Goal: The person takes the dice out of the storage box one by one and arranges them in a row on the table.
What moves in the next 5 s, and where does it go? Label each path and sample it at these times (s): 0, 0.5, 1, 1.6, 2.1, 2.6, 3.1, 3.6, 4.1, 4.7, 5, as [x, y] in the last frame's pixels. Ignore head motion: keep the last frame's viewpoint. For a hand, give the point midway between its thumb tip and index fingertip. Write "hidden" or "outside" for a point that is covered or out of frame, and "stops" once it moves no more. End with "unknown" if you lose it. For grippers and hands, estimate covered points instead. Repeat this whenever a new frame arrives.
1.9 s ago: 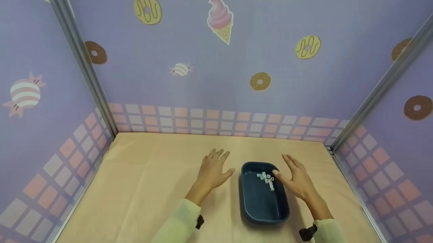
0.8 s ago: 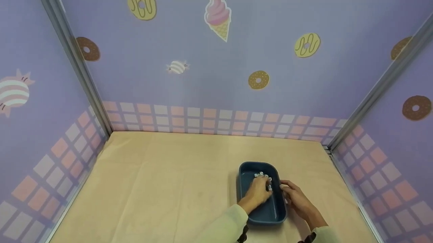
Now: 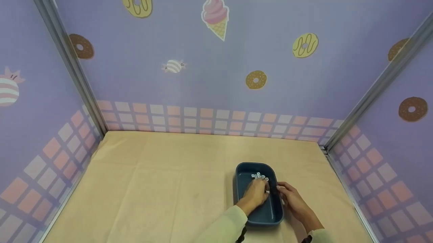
small white die: hidden [258, 175] [225, 186] [224, 193] stops
left hand: [265, 188] [256, 171] [223, 183] [222, 190] [222, 189] [243, 172] [265, 175] [265, 182] [266, 185] [264, 190] [263, 190]

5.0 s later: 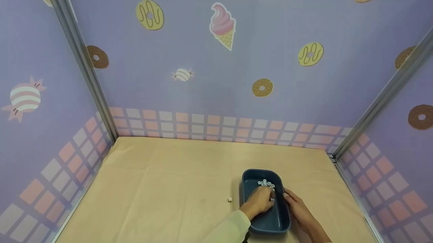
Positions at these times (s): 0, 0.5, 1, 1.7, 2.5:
small white die: hidden [274, 191] [240, 182] [227, 198] [227, 199]
left hand: [270, 197] [272, 188] [239, 180] [223, 195] [225, 196]

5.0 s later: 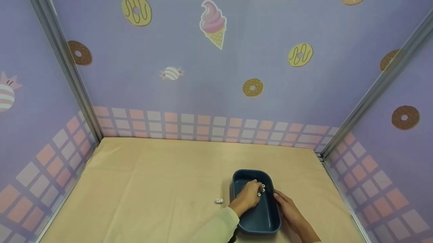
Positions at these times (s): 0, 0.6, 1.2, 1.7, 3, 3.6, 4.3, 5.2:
small white die: hidden [267, 190] [233, 186] [213, 196] [214, 200] stops
left hand: [258, 190] [265, 187] [232, 183] [212, 193] [213, 198] [218, 190] [255, 174] [258, 182]

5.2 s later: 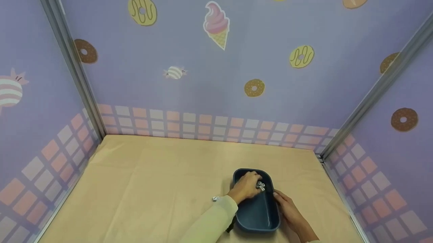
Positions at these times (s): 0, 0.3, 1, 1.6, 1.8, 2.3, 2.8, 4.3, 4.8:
small white die: hidden hidden hidden [235, 177] [220, 183] [209, 196] [211, 198] hidden [211, 199]
left hand: [258, 181] [257, 183] [260, 181] [233, 175] [219, 181] [207, 192] [209, 195] [251, 180] [263, 188]

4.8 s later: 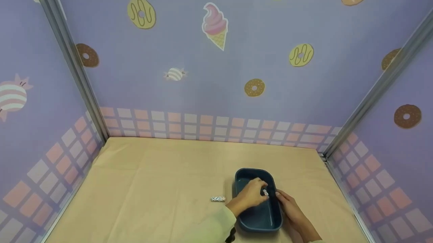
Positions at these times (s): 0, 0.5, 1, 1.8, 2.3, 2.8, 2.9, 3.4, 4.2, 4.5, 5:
small white die: hidden hidden [266, 199] [268, 194] [223, 186] [208, 196] stops
left hand: [265, 188] [265, 192] [264, 197] [265, 191] [222, 183] [207, 194] [207, 194] [208, 195] [238, 179] [256, 175] [256, 185]

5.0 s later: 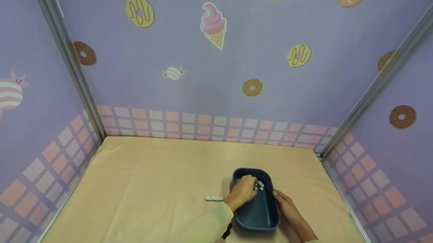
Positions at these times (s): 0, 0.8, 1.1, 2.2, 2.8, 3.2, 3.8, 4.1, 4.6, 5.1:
left hand: [254, 184] [254, 187] [255, 189] [203, 191] [203, 196] [203, 196] [232, 177] [249, 175] [258, 181] [254, 183]

